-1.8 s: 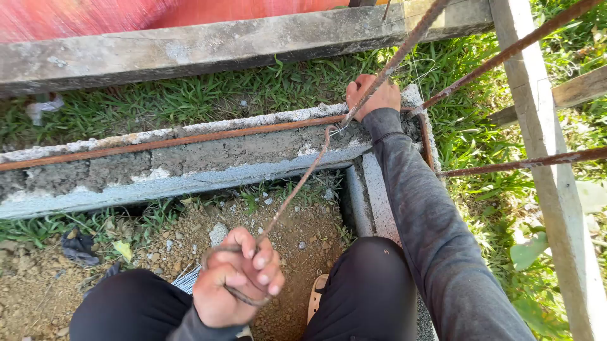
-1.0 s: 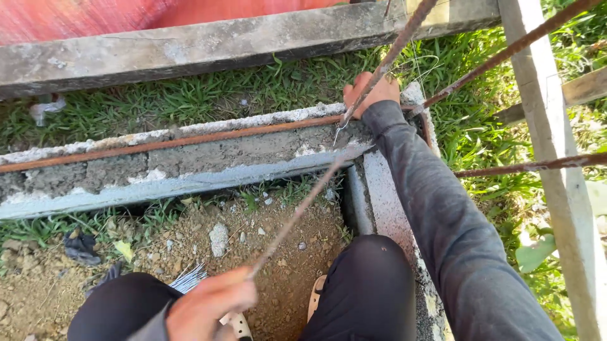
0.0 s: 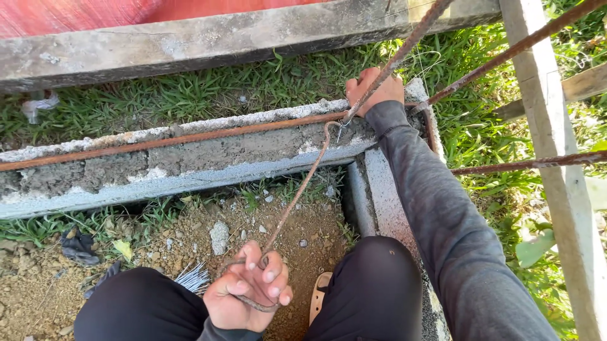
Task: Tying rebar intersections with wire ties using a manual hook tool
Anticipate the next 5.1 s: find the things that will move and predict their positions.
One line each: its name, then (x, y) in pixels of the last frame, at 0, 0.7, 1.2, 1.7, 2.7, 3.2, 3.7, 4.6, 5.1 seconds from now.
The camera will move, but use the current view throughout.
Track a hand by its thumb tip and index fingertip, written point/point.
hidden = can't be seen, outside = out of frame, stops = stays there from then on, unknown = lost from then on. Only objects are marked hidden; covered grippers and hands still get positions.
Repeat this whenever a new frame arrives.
rusty metal hook tool: (283, 222) (287, 203) (303, 222) (293, 170) (281, 217) (285, 215) (284, 212) (280, 219) (271, 203)
left hand: (245, 284)/(248, 268) (252, 251)/(244, 254) (280, 287)/(274, 289) (282, 236)/(286, 226) (242, 282)/(248, 266) (239, 275)/(249, 261) (235, 265)/(246, 251) (248, 268)/(246, 256) (226, 252)/(234, 252)
right hand: (354, 84)/(362, 91) (351, 82)/(361, 91) (356, 84)/(364, 89) (359, 84)/(361, 95) (355, 86)/(363, 92) (355, 82)/(363, 94) (410, 196)/(413, 184) (406, 220)/(446, 220) (406, 222)/(449, 222)

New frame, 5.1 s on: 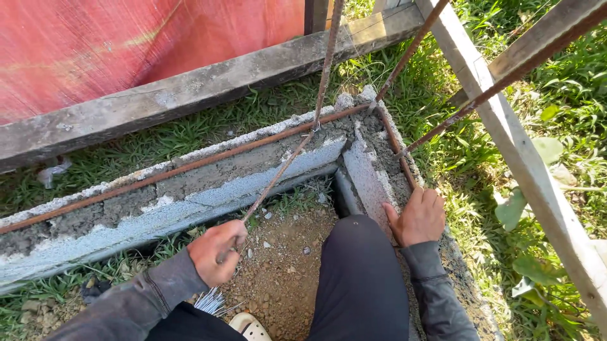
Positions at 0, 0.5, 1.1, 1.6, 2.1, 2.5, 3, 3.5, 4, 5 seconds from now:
rusty metal hook tool: (261, 199) (268, 199) (279, 201) (288, 200) (298, 199) (279, 193) (280, 196) (277, 195) (277, 196) (287, 200)
silver wire tie: (313, 129) (313, 132) (317, 129) (322, 129) (327, 128) (318, 123) (318, 127) (318, 130) (317, 135) (313, 133)
left hand: (230, 248)/(237, 245) (241, 241)/(251, 237) (256, 257)/(261, 256) unknown
right hand: (384, 198)/(420, 190) (388, 205)/(423, 186) (388, 198)/(421, 194) (377, 204)/(400, 192) (294, 204)/(309, 183) (282, 185)/(270, 199) (285, 186)/(271, 202) (285, 183)/(272, 202) (287, 184)/(273, 202) (281, 212)/(276, 206)

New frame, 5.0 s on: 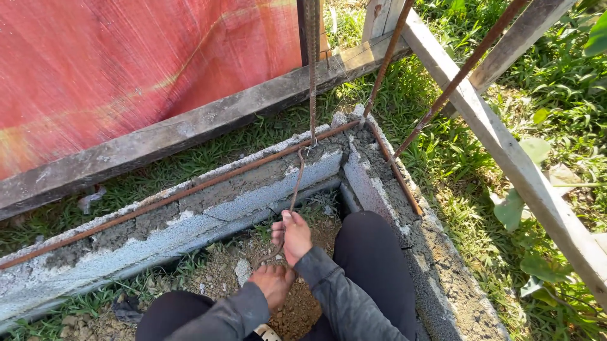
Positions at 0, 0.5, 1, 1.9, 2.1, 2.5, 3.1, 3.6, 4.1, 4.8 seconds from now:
rusty metal hook tool: (292, 207) (289, 212) (250, 175) (246, 144) (246, 149) (243, 155) (168, 137) (54, 233) outside (118, 224)
bundle of silver wire ties: (231, 294) (231, 294) (231, 294) (231, 294) (231, 294) (231, 294) (231, 294) (231, 294) (222, 302) (246, 239)
silver wire tie: (310, 146) (320, 143) (315, 132) (319, 131) (318, 132) (316, 132) (313, 131) stops
left hand: (288, 290)/(283, 278) (244, 242)/(247, 257) (220, 190)/(208, 202) (209, 147)/(192, 152) (213, 160)/(196, 161) (212, 164)/(201, 176) (164, 183)/(158, 207) (46, 262)/(40, 294) outside (172, 259)/(144, 256)
right hand: (287, 217)/(283, 212) (290, 204)/(285, 202) (323, 136)/(328, 120) (304, 137)/(317, 126) (307, 146)/(317, 126) (310, 137)/(315, 125) (312, 141)/(318, 132) (274, 166)/(275, 154) (216, 302)/(210, 292) (227, 262)/(213, 251)

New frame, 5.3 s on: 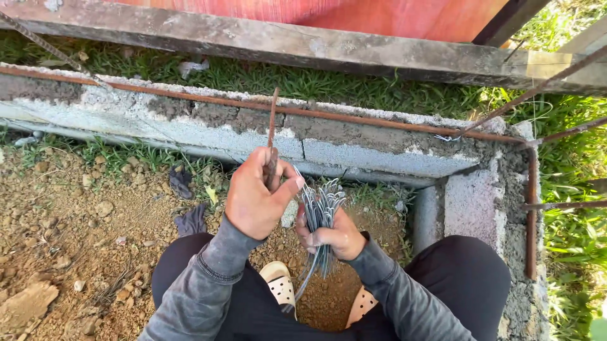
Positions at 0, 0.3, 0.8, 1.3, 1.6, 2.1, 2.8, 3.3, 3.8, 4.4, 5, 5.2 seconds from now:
rusty metal hook tool: (271, 140) (262, 142) (277, 141) (185, 92) (249, 113) (306, 154) (351, 178) (374, 126) (344, 219) (101, 211) (93, 162) (107, 149)
bundle of silver wire ties: (321, 225) (329, 228) (314, 231) (303, 248) (326, 274) (326, 274) (326, 274) (326, 274) (326, 274) hidden hidden hidden
silver wire tie: (305, 191) (311, 188) (293, 200) (282, 184) (275, 174) (312, 194) (355, 218) (356, 187) (364, 183) (202, 89) (196, 70) (212, 36)
left hand: (296, 181)/(282, 180) (288, 172)/(275, 172) (295, 204)/(289, 191) (205, 146)/(183, 162) (240, 165)/(226, 180) (284, 193)/(260, 209) (333, 214)/(320, 226) (341, 149)/(337, 182) (337, 241)/(309, 265) (90, 288)/(107, 288) (99, 212)/(99, 207) (107, 201)/(112, 196)
right hand: (309, 244)/(302, 226) (315, 244)/(311, 230) (302, 242)/(294, 232) (301, 261)/(292, 250) (301, 206)/(313, 222) (328, 195)/(338, 191) (374, 219)/(375, 210) (375, 200)/(359, 198) (374, 173)/(362, 179) (224, 114)/(217, 119) (213, 85)/(210, 91) (226, 51)/(227, 57)

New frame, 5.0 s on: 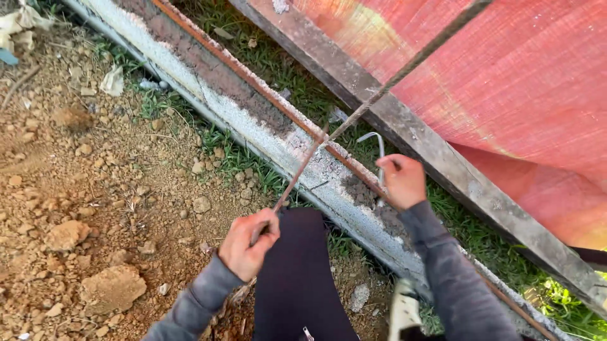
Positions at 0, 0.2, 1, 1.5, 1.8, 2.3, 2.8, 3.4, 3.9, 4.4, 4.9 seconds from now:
rusty metal hook tool: (288, 191) (298, 181) (288, 178) (286, 174) (285, 154) (271, 136) (262, 88) (196, 200) (216, 212) (271, 197) (284, 195)
silver wire tie: (380, 144) (430, 144) (451, 153) (473, 166) (479, 175) (494, 183) (411, 162) (324, 129) (322, 137) stops
left hand: (267, 240)/(274, 238) (272, 229)/(280, 228) (264, 231)/(274, 219) (258, 211)/(273, 208) (252, 175)/(268, 179) (233, 139)/(251, 148) (224, 126)/(236, 118) (171, 257)/(179, 241) (190, 277)/(197, 257) (247, 248)/(260, 239) (261, 244)/(270, 240)
right hand: (385, 165)/(377, 166) (434, 166)/(427, 166) (453, 179)/(446, 177) (472, 190)/(466, 187) (480, 198)/(473, 196) (490, 211)/(484, 209) (412, 182)/(410, 182) (335, 139)/(330, 142) (332, 126)/(332, 134) stops

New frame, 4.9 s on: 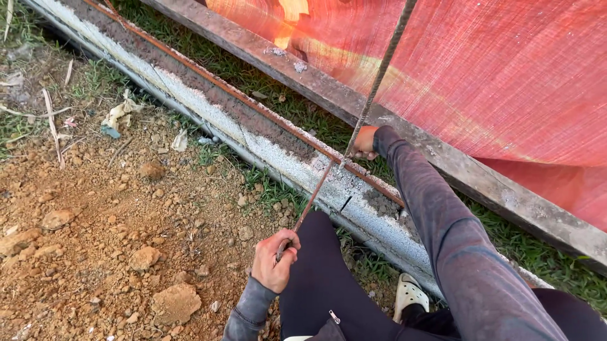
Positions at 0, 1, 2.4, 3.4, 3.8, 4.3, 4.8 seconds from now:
rusty metal hook tool: (307, 208) (317, 201) (299, 229) (305, 232) (304, 229) (283, 218) (298, 228)
silver wire tie: (345, 159) (351, 156) (344, 172) (348, 171) (354, 169) (348, 176) (343, 173)
left hand: (290, 252)/(298, 248) (297, 234)/(303, 232) (269, 278)/(277, 263) (279, 298)/(290, 265) (267, 266)/(272, 251) (253, 252)/(250, 229) (256, 263)/(277, 266)
right hand: (355, 151)/(354, 156) (362, 145)/(370, 144) (338, 182)/(330, 184) (346, 182)/(330, 181) (350, 185)/(333, 183) (369, 166)/(372, 160) (366, 166)/(369, 174)

